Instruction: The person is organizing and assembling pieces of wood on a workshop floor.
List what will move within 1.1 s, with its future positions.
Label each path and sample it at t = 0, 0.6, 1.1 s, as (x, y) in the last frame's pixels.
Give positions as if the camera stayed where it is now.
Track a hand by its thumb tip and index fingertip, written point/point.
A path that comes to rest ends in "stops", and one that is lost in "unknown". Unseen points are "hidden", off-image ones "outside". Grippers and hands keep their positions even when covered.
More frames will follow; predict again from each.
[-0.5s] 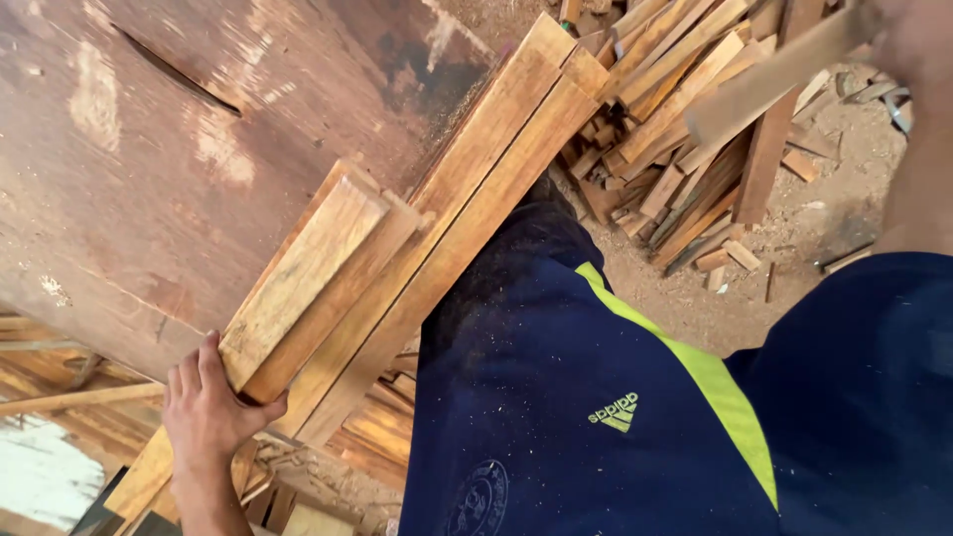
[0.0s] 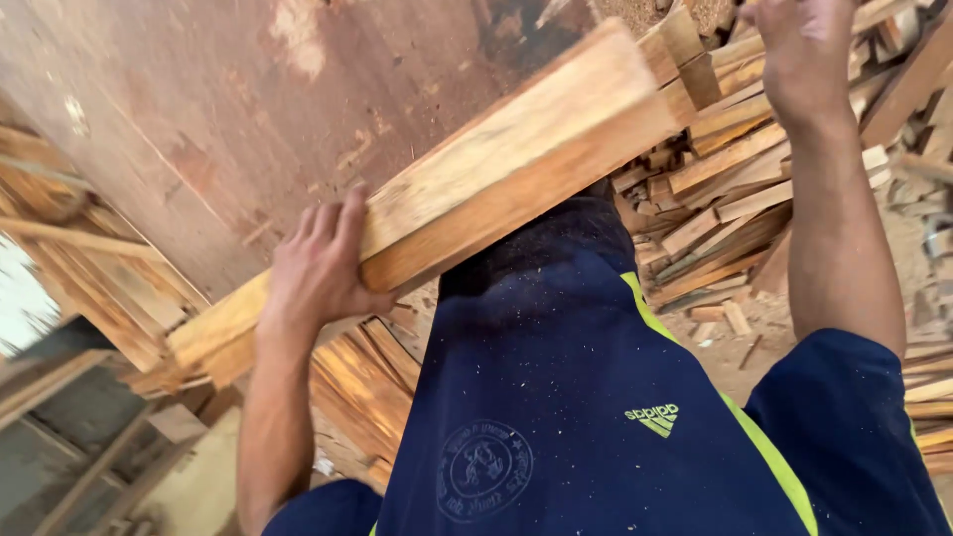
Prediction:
stack of long wooden boards: (424, 216) (434, 235) (489, 201)
left hand: (394, 301)/(354, 184) (437, 299)/(370, 232) (259, 309)/(264, 266)
right hand: (770, 1)/outside (633, 92)/(656, 7) outside

